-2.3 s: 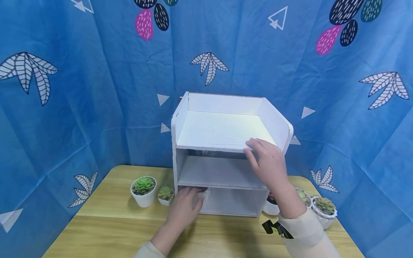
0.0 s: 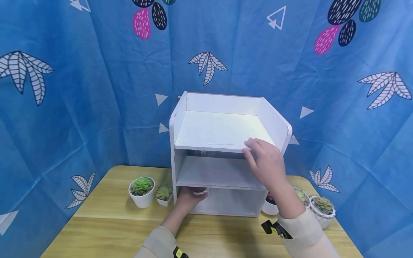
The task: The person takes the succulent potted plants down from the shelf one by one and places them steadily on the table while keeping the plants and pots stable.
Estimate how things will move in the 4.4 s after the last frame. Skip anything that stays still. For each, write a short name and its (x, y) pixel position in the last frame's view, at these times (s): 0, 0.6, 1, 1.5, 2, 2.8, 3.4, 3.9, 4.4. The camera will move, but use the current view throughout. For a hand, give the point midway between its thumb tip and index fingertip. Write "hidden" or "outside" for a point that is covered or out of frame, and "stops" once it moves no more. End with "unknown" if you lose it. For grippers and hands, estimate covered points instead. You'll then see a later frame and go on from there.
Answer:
red succulent in white ribbed pot: (199, 194) (199, 196) (199, 200) (200, 204) (196, 207) (185, 207) (173, 207) (157, 202) (137, 194)
left hand: (198, 188) (197, 189) (196, 193) (197, 199) (196, 203) (184, 204) (171, 202) (154, 197) (135, 190)

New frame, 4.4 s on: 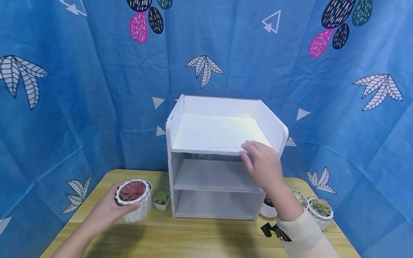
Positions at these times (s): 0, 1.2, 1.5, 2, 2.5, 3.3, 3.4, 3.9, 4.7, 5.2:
red succulent in white ribbed pot: (134, 199) (103, 189) (102, 190) (102, 193) (105, 196) (108, 200) stops
left hand: (131, 194) (101, 184) (98, 184) (97, 188) (100, 192) (102, 196) stops

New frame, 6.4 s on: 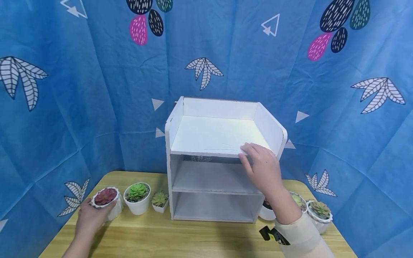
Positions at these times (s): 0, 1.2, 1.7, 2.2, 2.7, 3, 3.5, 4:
left hand: (98, 201) (100, 191) (107, 185) (122, 175) (141, 169) (152, 168) (166, 169) (179, 172)

